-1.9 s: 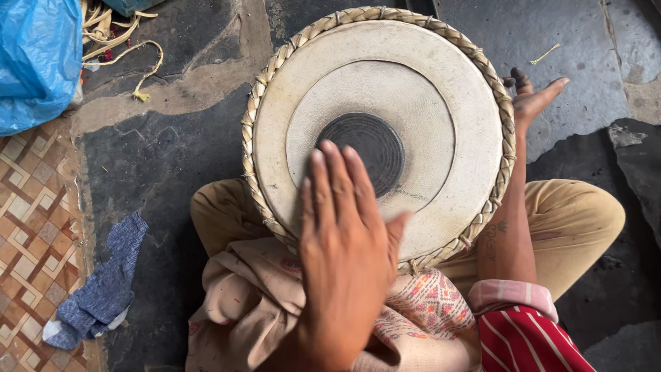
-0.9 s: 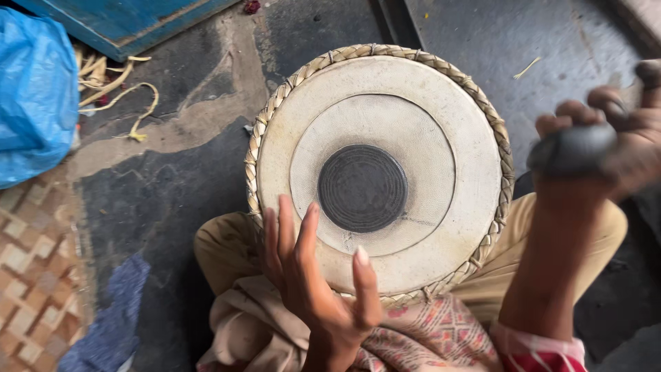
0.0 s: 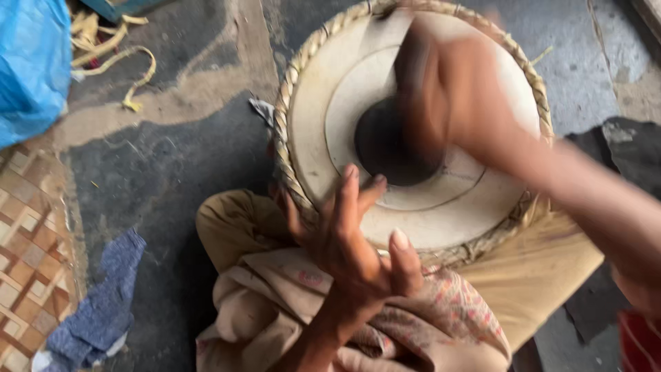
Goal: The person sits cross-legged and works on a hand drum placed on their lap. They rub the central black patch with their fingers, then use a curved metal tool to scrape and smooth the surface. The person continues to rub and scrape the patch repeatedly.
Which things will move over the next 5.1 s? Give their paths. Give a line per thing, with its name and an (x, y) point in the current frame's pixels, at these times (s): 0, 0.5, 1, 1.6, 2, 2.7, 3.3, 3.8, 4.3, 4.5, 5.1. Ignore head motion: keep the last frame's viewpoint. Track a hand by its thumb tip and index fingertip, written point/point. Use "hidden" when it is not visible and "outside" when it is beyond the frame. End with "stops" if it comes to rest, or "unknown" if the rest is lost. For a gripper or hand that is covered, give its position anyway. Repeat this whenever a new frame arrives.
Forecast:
hand drum with braided rim: (413, 134) (417, 151) (406, 140) (390, 146) (402, 160) (408, 144) (405, 147) (412, 147) (404, 161) (398, 163) (395, 161)
smooth black polishing stone: (411, 64) hidden hidden hidden (541, 51) hidden hidden (555, 200) (454, 302) stops
left hand: (399, 232)/(341, 179) (408, 237)/(332, 187) (388, 224)/(337, 176) (376, 234)/(337, 194) (369, 254)/(352, 223) (391, 218)/(416, 181) (378, 200)/(406, 177) (327, 152)/(301, 104) (320, 167)/(308, 129) (316, 166)/(305, 125) (312, 163)/(302, 124)
right hand: (434, 68)/(428, 54) (419, 85)/(417, 59) (411, 57)/(416, 29) (390, 85)/(408, 39) (554, 21)/outside (582, 71)/(632, 72) (600, 86)/(619, 84) (602, 181)/(590, 181) (631, 263)/(614, 252) (556, 258)/(586, 231) (538, 245)/(577, 215)

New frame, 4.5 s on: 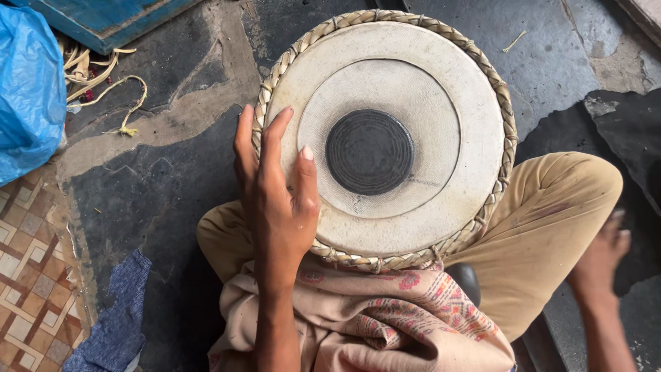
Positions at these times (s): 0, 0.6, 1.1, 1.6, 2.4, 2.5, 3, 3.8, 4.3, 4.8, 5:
hand drum with braided rim: (384, 141) (381, 139) (380, 140) (381, 137) (381, 137) (382, 137) (381, 134) (383, 132) (384, 127) (383, 120) (381, 120)
right hand: (559, 233)/(585, 202) (539, 221)/(574, 187) (549, 209)/(581, 176) (554, 191)/(574, 160) (538, 198)/(561, 159) (537, 196)/(561, 159) (532, 194)/(557, 159) (539, 198)/(573, 159) (551, 208)/(567, 185) outside (520, 138)/(532, 82)

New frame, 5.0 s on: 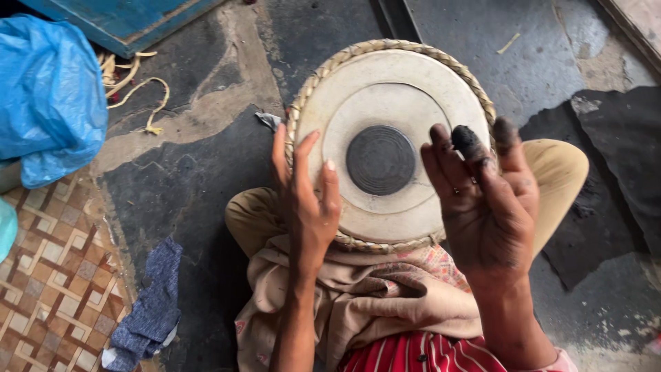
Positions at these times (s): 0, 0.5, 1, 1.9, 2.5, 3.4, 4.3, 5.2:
left hand: (326, 162)/(314, 132) (324, 161)/(312, 132) (325, 162)/(313, 132) (325, 160)/(313, 131) (328, 162)/(317, 132) (326, 163)/(334, 143) stops
right hand: (494, 170)/(505, 127) (467, 169)/(490, 136) unknown

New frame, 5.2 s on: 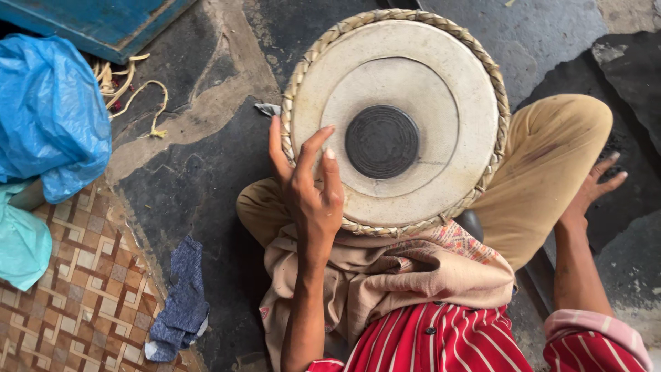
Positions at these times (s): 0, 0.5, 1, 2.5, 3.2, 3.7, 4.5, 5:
right hand: (542, 154)/(573, 126) (526, 157)/(558, 121) (547, 155)/(576, 124) (555, 153)/(573, 142) (438, 164)/(452, 127) (404, 158)/(396, 150) (411, 148)/(412, 146) (448, 130)/(449, 124)

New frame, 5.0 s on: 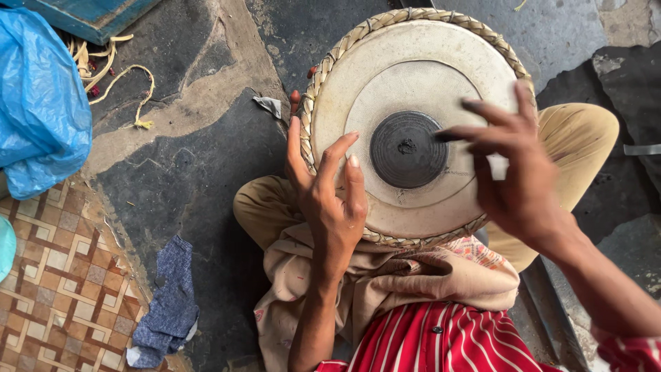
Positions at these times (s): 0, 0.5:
right hand: (478, 142)/(484, 136) (654, 163)/(644, 157)

